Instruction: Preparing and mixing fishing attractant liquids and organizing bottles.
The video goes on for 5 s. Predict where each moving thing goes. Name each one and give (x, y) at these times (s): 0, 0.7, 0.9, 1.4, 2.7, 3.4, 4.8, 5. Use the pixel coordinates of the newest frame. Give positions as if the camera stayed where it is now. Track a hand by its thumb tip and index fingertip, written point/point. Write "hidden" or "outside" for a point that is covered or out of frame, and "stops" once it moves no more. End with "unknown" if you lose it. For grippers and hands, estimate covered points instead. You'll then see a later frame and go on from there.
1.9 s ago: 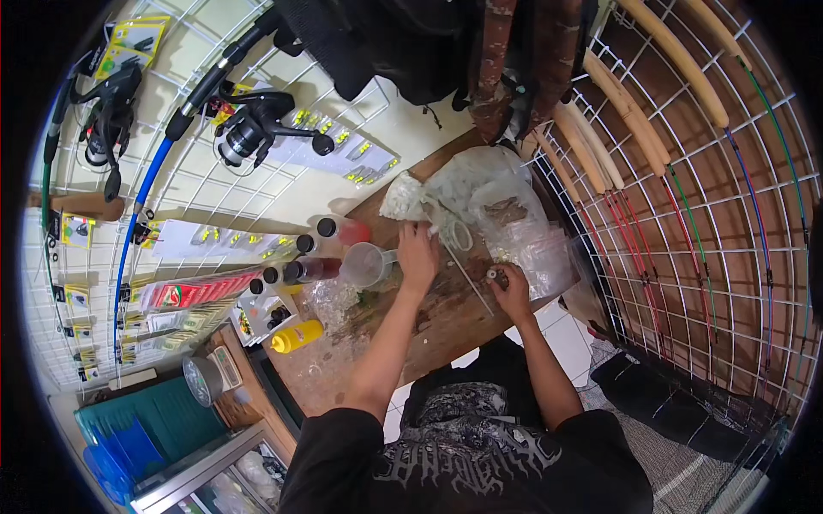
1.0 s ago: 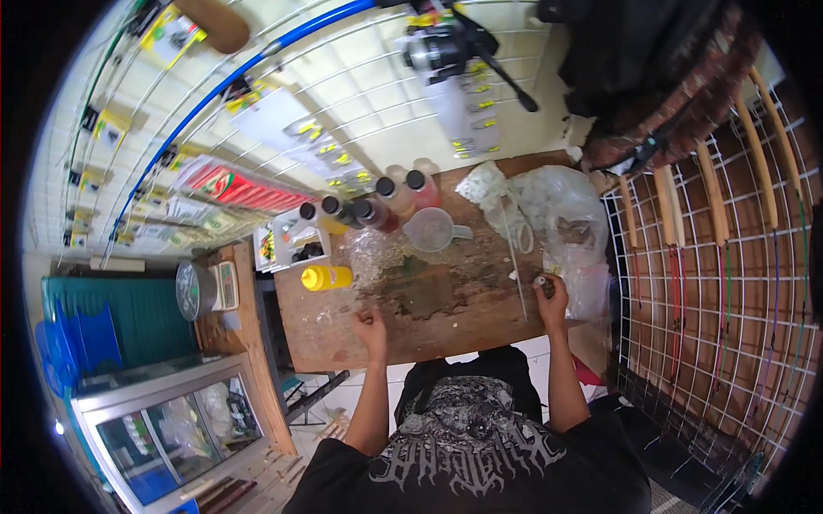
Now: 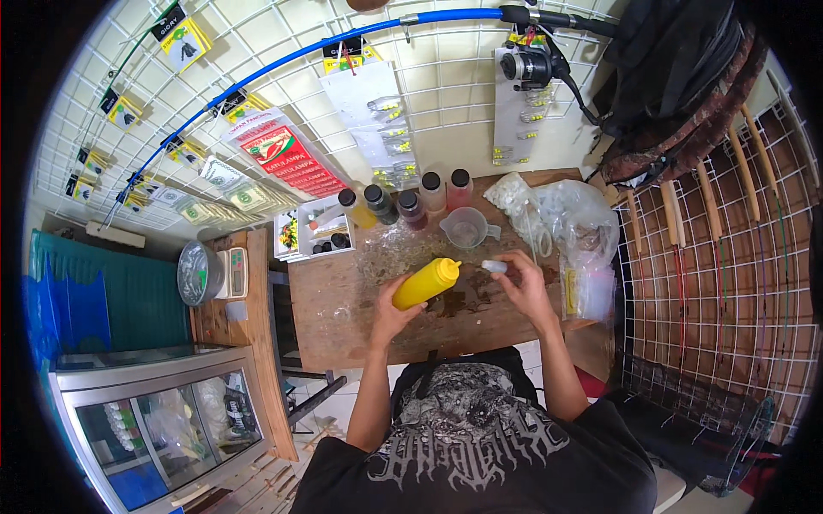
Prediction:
yellow squeeze bottle: (426, 283) (433, 285) (417, 275) (399, 235) (406, 217) stops
small clear dropper bottle: (494, 266) (491, 269) (489, 270) (461, 281) (452, 276) stops
left hand: (423, 305)/(408, 277) (423, 309)/(414, 276) (407, 288)/(387, 257) (376, 233)/(394, 205) (387, 209)/(416, 184) stops
right hand: (497, 275)/(497, 258) (493, 279)/(492, 260) (492, 278)/(491, 262) (459, 287)/(458, 271) (453, 282)/(444, 269) stops

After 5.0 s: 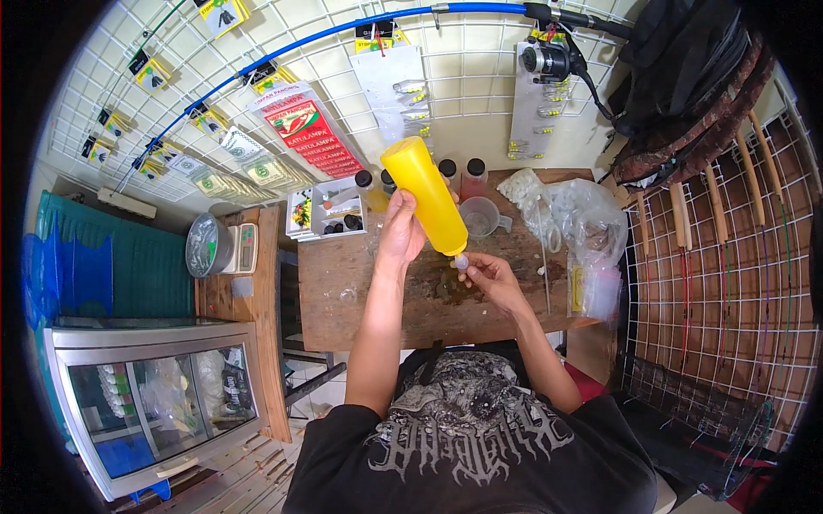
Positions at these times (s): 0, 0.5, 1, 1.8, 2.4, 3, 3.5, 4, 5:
yellow squeeze bottle: (424, 197) (424, 196) (424, 196) (404, 205) (348, 258) stops
small clear dropper bottle: (462, 262) (462, 262) (461, 262) (459, 264) (463, 269) (485, 272) (489, 273) (473, 271) (492, 278)
left hand: (404, 193)/(434, 172) (408, 191)/(435, 172) (406, 191)/(435, 172) (382, 197)/(403, 181) (340, 253)/(353, 246) (356, 277)/(375, 278) (493, 280)/(493, 262) (478, 277)/(476, 263) (488, 285)/(495, 271)
right hand: (465, 269)/(455, 256) (465, 269)/(455, 257) (465, 269)/(455, 256) (462, 267)/(451, 256) (469, 271)/(460, 259) (490, 276)/(482, 262) (497, 274)/(490, 265) (533, 261)/(533, 261) (506, 281)/(507, 278)

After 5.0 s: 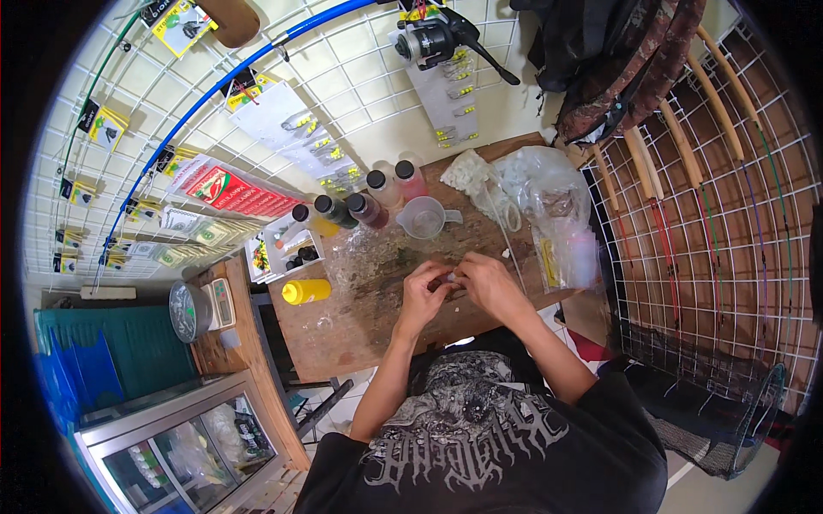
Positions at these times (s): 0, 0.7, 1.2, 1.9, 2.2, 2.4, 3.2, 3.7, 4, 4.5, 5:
small clear dropper bottle: (449, 278) (433, 279) (433, 276) (442, 274) (438, 269) (442, 271) (430, 279) (387, 299) (350, 325) (320, 394) (291, 476)
small white screw cap: (505, 253) (499, 252) (495, 251) (449, 271) (444, 265) (451, 266) (439, 272) (393, 292) (350, 321) (316, 391) (286, 475)
left hand: (449, 284)/(452, 269) (439, 285)/(439, 270) (438, 283)/(438, 268) (447, 280)/(447, 265) (446, 275)/(443, 263) (448, 279)/(445, 265) (435, 283)/(430, 275) (399, 298)/(388, 294) (364, 322)/(352, 315) (331, 385)/(319, 382) (294, 465)/(288, 466)
right hand: (462, 280)/(463, 275) (491, 257)/(491, 247) (497, 253)/(503, 250) (455, 273)/(451, 265) (454, 268)/(456, 258) (449, 272)/(453, 262) (440, 279)/(441, 269) (398, 294)/(395, 285) (355, 323)/(355, 316) (326, 390)/(314, 384) (280, 464)/(270, 462)

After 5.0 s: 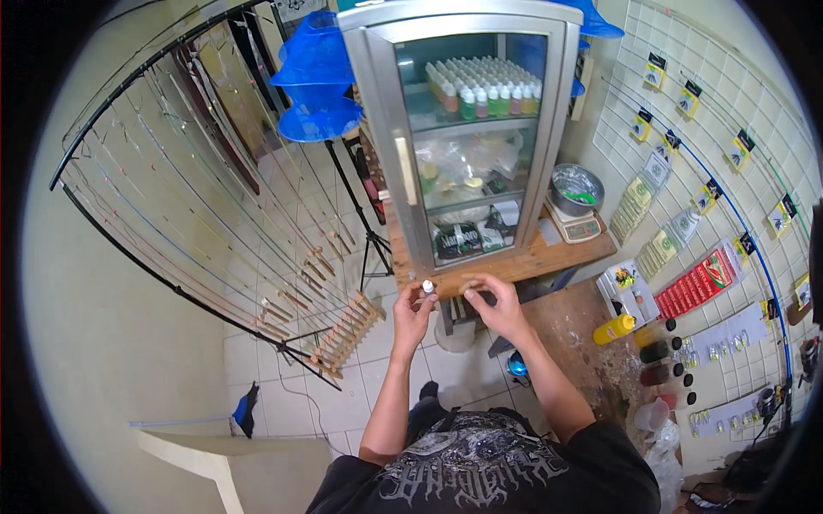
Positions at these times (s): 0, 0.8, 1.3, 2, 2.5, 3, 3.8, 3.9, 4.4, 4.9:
small clear dropper bottle: (426, 292) (401, 216) (458, 118) (458, 108) (459, 108) (459, 108) hidden hidden hidden hidden
small white screw cap: (428, 285) (402, 209) (460, 110) (459, 98) (460, 99) (460, 99) hidden hidden hidden hidden
metal-framed glass cabinet door: (468, 141) (499, 151) (573, 187) (581, 179) (579, 181) (562, 178) (457, 141) stops
left hand: (436, 297)/(430, 286) (414, 225)/(411, 212) (466, 128)/(457, 113) (457, 120)/(448, 109) (457, 125)/(448, 107) (458, 175)/(450, 159) (461, 304)/(461, 299) (478, 333)/(480, 325) (560, 397)/(557, 393) (643, 381)/(646, 352)
right hand: (468, 293)/(465, 278) (421, 227)/(422, 226) (515, 293)/(519, 298) (533, 302)/(533, 306) (527, 302)/(529, 303) (496, 302)/(499, 306) (492, 356)/(494, 358) (507, 374)/(509, 374) (553, 464)/(559, 465) (596, 480)/(599, 480)

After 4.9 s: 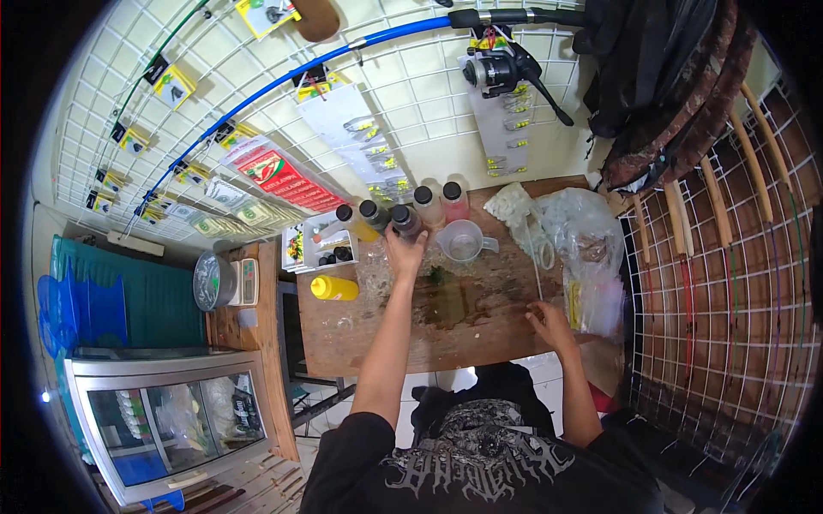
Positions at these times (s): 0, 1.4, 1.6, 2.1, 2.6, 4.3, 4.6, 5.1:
bottle of dark purple liquid: (406, 224) (457, 283) (461, 290) (453, 281) (448, 261) (462, 251) (456, 249) (449, 250)
black bottle cap: (400, 213) (470, 264) (475, 268) (464, 265) (482, 251) (495, 250) (495, 248) (488, 243)
left hand: (423, 234)/(390, 223) (468, 297)/(449, 271) (470, 304)/(453, 275) (461, 300)/(452, 267) (449, 281)/(445, 246) (448, 271)/(457, 236) (454, 271)/(454, 236) (455, 271)/(445, 238)
right hand: (526, 316)/(531, 306) (469, 280)/(478, 258) (459, 283)/(472, 268) (468, 286)/(467, 259) (478, 273)/(487, 248) (483, 269)/(491, 245) (489, 269)/(493, 244) (487, 263)/(493, 242)

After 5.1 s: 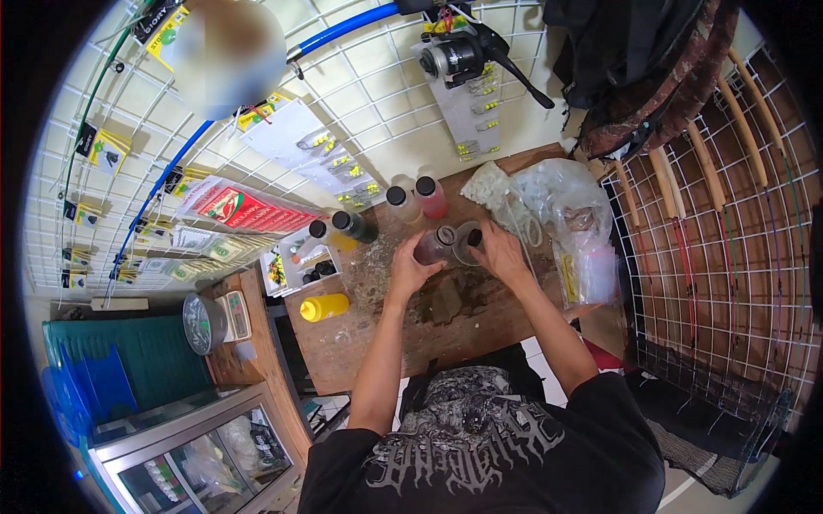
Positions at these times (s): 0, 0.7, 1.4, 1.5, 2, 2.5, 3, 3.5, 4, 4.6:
bottle of dark purple liquid: (433, 247) (433, 246) (449, 249) (448, 250) (448, 249) (403, 242) (387, 221) (379, 219) (386, 217) (386, 217)
black bottle cap: (475, 238) (480, 238) (469, 241) (469, 244) (469, 244) (405, 234) (382, 214) (371, 211) stops
left hand: (443, 264)/(427, 232) (445, 265)/(427, 232) (456, 272)/(444, 233) (454, 273)/(445, 234) (452, 271)/(445, 233) (420, 250)/(395, 229) (396, 230)/(368, 211) (388, 235)/(357, 220) (348, 316)/(330, 317) (351, 306)/(329, 311)
right hand: (475, 251)/(477, 228) (476, 251)/(485, 226) (478, 256)/(465, 233) (476, 257)/(466, 237) (462, 251)/(471, 230) (496, 258)/(505, 236) (507, 262)/(511, 245) (510, 264)/(513, 246) (515, 262)/(518, 244) (518, 264)/(523, 240)

